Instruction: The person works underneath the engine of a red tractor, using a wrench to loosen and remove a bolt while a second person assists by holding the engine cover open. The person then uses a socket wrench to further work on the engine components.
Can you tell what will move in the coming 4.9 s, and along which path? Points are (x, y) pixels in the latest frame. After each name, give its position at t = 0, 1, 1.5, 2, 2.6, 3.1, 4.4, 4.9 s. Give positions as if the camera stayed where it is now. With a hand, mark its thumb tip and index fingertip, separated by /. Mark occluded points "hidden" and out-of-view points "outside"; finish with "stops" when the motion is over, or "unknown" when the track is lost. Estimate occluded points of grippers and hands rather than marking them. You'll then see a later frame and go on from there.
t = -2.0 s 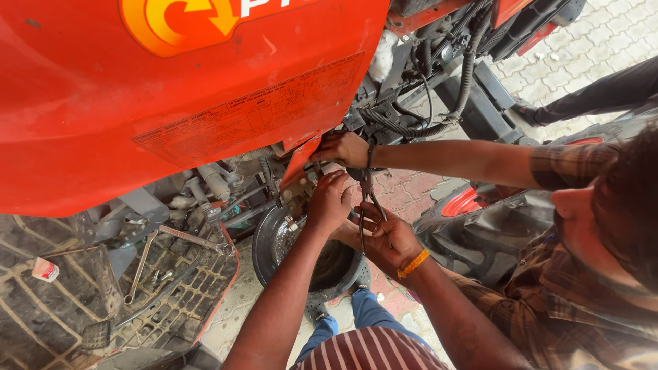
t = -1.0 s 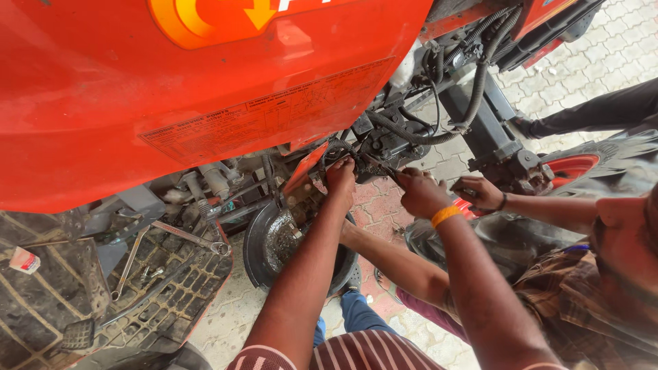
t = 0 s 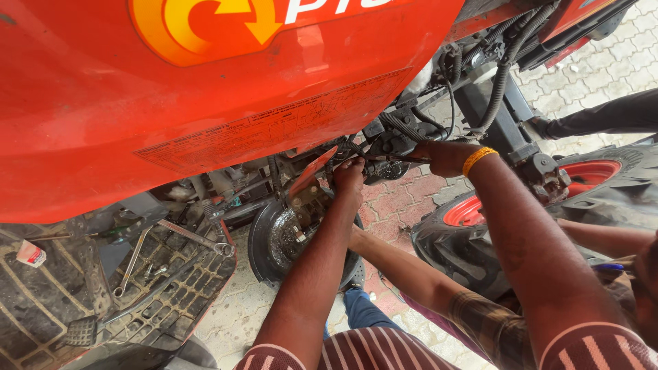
metal slip-joint pliers: (396, 158) (396, 164) (383, 161) (380, 160) (376, 158) (384, 188) outside outside
left hand: (363, 155)/(365, 154) (352, 150)/(356, 149) (349, 149)/(354, 149) (357, 149)/(360, 150) (357, 138)/(355, 140) (334, 166)/(328, 168) outside outside
right hand: (441, 165)/(403, 158) (430, 182)/(408, 166) (417, 173)/(401, 164) (406, 183)/(411, 164) (398, 180)/(391, 169) (420, 220)/(404, 200) outside outside

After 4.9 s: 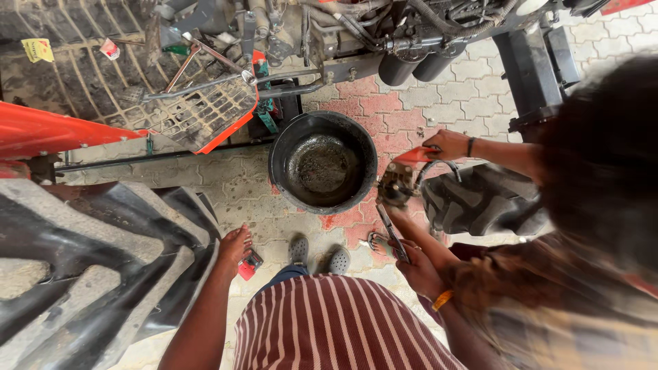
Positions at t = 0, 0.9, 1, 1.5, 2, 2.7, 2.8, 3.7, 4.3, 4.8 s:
metal slip-joint pliers: (393, 234) (347, 251) (344, 251) (348, 253) (348, 259) (314, 221) (310, 213) hidden hidden hidden
left hand: (249, 220)/(250, 226) (239, 218)/(242, 224) (240, 218)/(243, 223) (243, 218)/(246, 225) (229, 205)/(243, 213) (193, 179)/(217, 182) (190, 180)/(214, 183) (179, 71)/(203, 83) (152, 85)/(182, 99) (180, 93)/(197, 97)
right hand: (395, 264)/(388, 245) (360, 284)/(350, 269) (354, 283)/(340, 250) (360, 293)/(350, 256) (360, 293)/(355, 266) (321, 245)/(316, 231) (318, 238)/(312, 225) unknown

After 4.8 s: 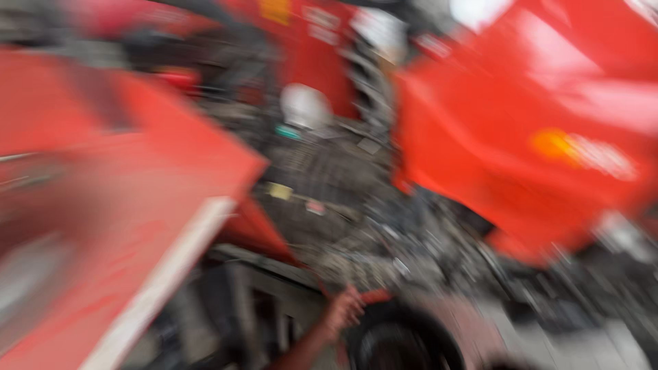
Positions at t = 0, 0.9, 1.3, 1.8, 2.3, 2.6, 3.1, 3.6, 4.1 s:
metal slip-joint pliers: hidden outside outside outside (520, 365) (565, 351) outside (600, 364) (485, 338)
left hand: (357, 288)/(366, 295) (394, 290)/(399, 298) (419, 296)/(423, 299) (476, 281)/(470, 246) (476, 273)/(476, 248) (471, 280)/(468, 253) (515, 304)/(517, 272) (532, 313)/(516, 284) (433, 319)/(435, 323)

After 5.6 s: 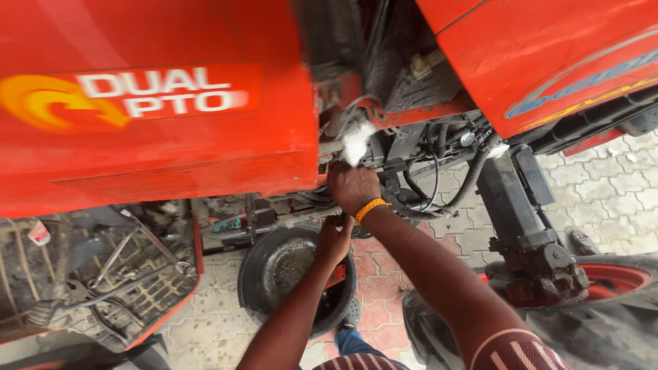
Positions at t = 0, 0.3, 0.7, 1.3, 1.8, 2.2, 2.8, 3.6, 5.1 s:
left hand: (351, 215)/(343, 222) (342, 207)/(339, 234) (339, 206)/(332, 233) (337, 207)/(329, 234) (337, 206)/(330, 232) (339, 205)/(333, 234) (341, 204)/(335, 233) (343, 201)/(339, 233) (153, 280)/(149, 268)
right hand: (333, 174)/(340, 173) (336, 182)/(323, 164) (328, 180)/(327, 159) (333, 183)/(319, 164) (333, 183)/(325, 166) (331, 181)/(352, 179) (330, 180)/(337, 166) (341, 180)/(330, 173) (335, 244)/(327, 239)

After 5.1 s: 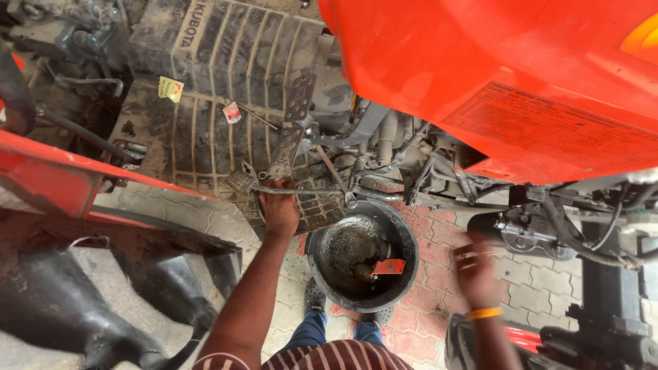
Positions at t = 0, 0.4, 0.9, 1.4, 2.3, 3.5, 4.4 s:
small silver bolt: hidden hidden (379, 242) (496, 181) (491, 181) (471, 174) (472, 176)
small silver bolt: hidden hidden hidden (352, 264) (369, 247) hidden hidden
left hand: (294, 195)/(295, 183) (303, 211)/(307, 202) (369, 245)/(373, 237) (349, 267)/(345, 264) (359, 246)/(364, 245) (453, 180)/(450, 177) (462, 179)/(452, 176)
right hand: (485, 241)/(474, 233) (361, 276)/(358, 259) (383, 248)/(379, 239) (487, 184)/(494, 179) (499, 184)/(480, 184) (467, 185)/(476, 178) (466, 183)/(478, 183)

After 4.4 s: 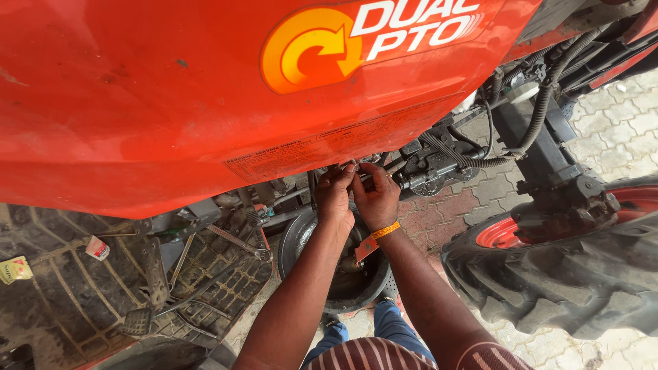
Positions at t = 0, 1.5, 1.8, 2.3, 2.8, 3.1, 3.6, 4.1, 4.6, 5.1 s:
small silver bolt: (354, 163) hidden (368, 153) stops
left hand: (352, 167)/(343, 167) (296, 257)/(297, 256) (285, 269)/(287, 268) (320, 260)/(319, 261) (312, 259)/(312, 259) (311, 260)/(310, 261) (298, 278)/(298, 279) (300, 280)/(299, 281) (304, 282)/(304, 284) (311, 285)/(311, 284)
right hand: (353, 173)/(362, 166) (362, 153)/(347, 170) (355, 152)/(342, 169) (392, 140)/(397, 147) (383, 127)/(385, 126) (382, 134)/(386, 123) (395, 136)/(388, 124) (402, 141)/(386, 129) (389, 139)/(385, 127) (390, 139)/(383, 125)

